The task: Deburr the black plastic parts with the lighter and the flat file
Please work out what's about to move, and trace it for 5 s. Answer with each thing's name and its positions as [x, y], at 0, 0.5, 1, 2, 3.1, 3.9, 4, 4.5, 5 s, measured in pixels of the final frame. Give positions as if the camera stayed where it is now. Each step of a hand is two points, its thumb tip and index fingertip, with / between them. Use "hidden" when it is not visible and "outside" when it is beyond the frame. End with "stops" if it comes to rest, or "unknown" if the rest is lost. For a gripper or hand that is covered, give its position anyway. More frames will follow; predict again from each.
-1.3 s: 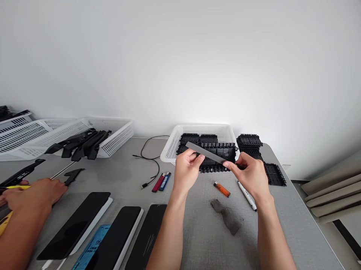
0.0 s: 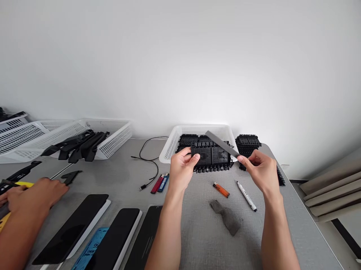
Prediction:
black rectangular plastic part: [212, 156] [208, 156] [208, 154] [212, 151] [224, 162] stops
flat file with black and yellow handle: [233, 153] [230, 152] [238, 144] [237, 146] [264, 144] stops
left hand: [204, 153]/[201, 152] [202, 152]/[199, 149] [201, 151]/[199, 149] [205, 151]/[201, 147] [161, 231]/[150, 220] [161, 241]/[146, 229] [157, 250]/[143, 237] [163, 240]/[149, 226] [152, 261]/[137, 247]
right hand: [238, 156]/[252, 167] [236, 156]/[249, 166] [240, 151]/[248, 162] [230, 159]/[242, 159] [243, 157]/[255, 158] stops

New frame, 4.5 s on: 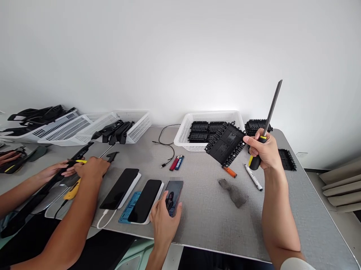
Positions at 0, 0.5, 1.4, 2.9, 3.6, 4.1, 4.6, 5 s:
black rectangular plastic part: [226, 145] [226, 144] [226, 144] [227, 145] [230, 151] stops
left hand: [178, 203]/[168, 193] [172, 216]/[161, 206] [171, 214]/[162, 205] [172, 213]/[161, 204] [217, 156]/[206, 143] [211, 175]/[207, 166] [178, 198]/[164, 189] [178, 195]/[163, 187]

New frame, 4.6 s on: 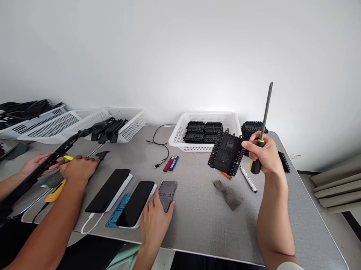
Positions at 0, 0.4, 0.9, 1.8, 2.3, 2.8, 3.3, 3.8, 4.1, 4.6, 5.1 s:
black rectangular plastic part: [227, 153] [227, 154] [227, 153] [223, 145] [219, 144] [216, 140] [216, 139] [216, 137] [214, 137] [215, 134] [222, 140]
flat file with black and yellow handle: [263, 129] [264, 129] [264, 129] [258, 129] [232, 137] [234, 133] [232, 133] [224, 138] [226, 138] [238, 131] [244, 131]
left hand: [171, 201]/[156, 191] [171, 198]/[155, 189] [172, 197]/[155, 188] [216, 137]/[217, 135] [214, 136]/[215, 139] [211, 134]/[210, 132] [213, 137]/[206, 131] [213, 136]/[205, 131] [212, 135]/[204, 130] [210, 135]/[203, 130] [219, 137]/[217, 136]
right hand: [242, 142]/[254, 142] [243, 142]/[253, 141] [243, 143]/[254, 141] [252, 132]/[251, 144] [235, 138]/[246, 151] [235, 136]/[245, 150] [233, 136]/[242, 150] [227, 138]/[235, 153] [228, 138]/[238, 153] [233, 137]/[237, 142] [238, 136]/[241, 137]

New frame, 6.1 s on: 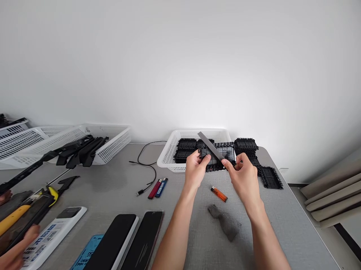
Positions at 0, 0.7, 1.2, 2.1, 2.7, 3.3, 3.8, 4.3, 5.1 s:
black rectangular plastic part: [217, 155] [215, 155] [212, 156] [212, 157] [210, 154] [220, 161] [221, 165] [215, 164] [213, 163]
flat file with black and yellow handle: [221, 157] [218, 158] [223, 158] [230, 155] [241, 149] [245, 152] [243, 152] [237, 151] [225, 158]
left hand: [212, 155]/[213, 152] [210, 154]/[208, 151] [208, 154]/[205, 151] [207, 154]/[205, 150] [206, 154]/[201, 151] [216, 157]/[213, 155] [217, 159]/[215, 154] [212, 158]/[211, 155] [211, 156]/[207, 152]
right hand: [223, 160]/[237, 168] [224, 161]/[240, 172] [228, 159]/[246, 170] [235, 156]/[250, 168] [243, 151]/[250, 163] [235, 155]/[235, 154] [233, 158]/[232, 156] [237, 155]/[235, 162] [225, 161]/[225, 170]

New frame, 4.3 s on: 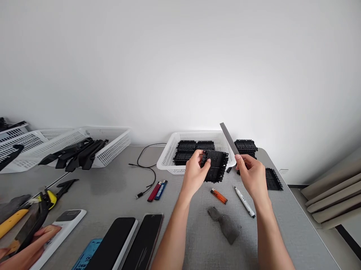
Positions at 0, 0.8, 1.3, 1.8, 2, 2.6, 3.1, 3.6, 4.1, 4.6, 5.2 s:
black rectangular plastic part: [214, 166] [212, 165] [213, 165] [216, 167] [219, 168] [218, 164] [213, 162] [212, 165] [213, 165] [213, 159] [220, 159]
flat file with black and yellow handle: [236, 152] [224, 159] [231, 154] [234, 157] [238, 156] [236, 155] [220, 161] [227, 157] [226, 158] [234, 155] [249, 155]
left hand: [211, 160]/[210, 157] [209, 158]/[206, 154] [210, 158]/[206, 153] [214, 159]/[209, 154] [217, 161]/[212, 155] [214, 162]/[213, 158] [209, 160]/[208, 155] [209, 161]/[206, 159] [209, 160]/[206, 157] [210, 157]/[203, 153] [204, 150]/[211, 154]
right hand: [236, 157]/[234, 164] [224, 163]/[224, 172] [229, 159]/[229, 163] [226, 161]/[229, 167] [228, 161]/[231, 165] [228, 163]/[236, 171] [222, 165]/[226, 168] [227, 161]/[232, 164] [227, 161]/[233, 167] [234, 155]/[231, 158] [237, 155]/[238, 150]

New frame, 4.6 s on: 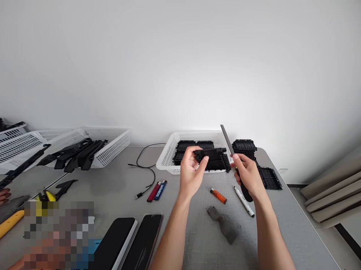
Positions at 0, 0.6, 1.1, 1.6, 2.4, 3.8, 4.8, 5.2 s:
black rectangular plastic part: [212, 159] [219, 159] [218, 156] [220, 156] [213, 152] [211, 156] [203, 158] [208, 161]
flat file with black and yellow handle: [233, 155] [247, 155] [247, 152] [245, 152] [226, 165] [228, 166] [238, 164] [235, 167]
left hand: [209, 157]/[202, 153] [203, 150]/[210, 154] [215, 156]/[212, 150] [214, 159]/[211, 146] [204, 156]/[199, 140] [202, 159]/[196, 142] [196, 156]/[189, 143] [200, 159]/[196, 155]
right hand: [233, 155]/[230, 158] [236, 155]/[237, 150] [233, 154]/[235, 151] [236, 153]/[235, 155] [224, 164]/[238, 177] [227, 165]/[239, 177] [238, 164]/[244, 175] [234, 164]/[249, 177]

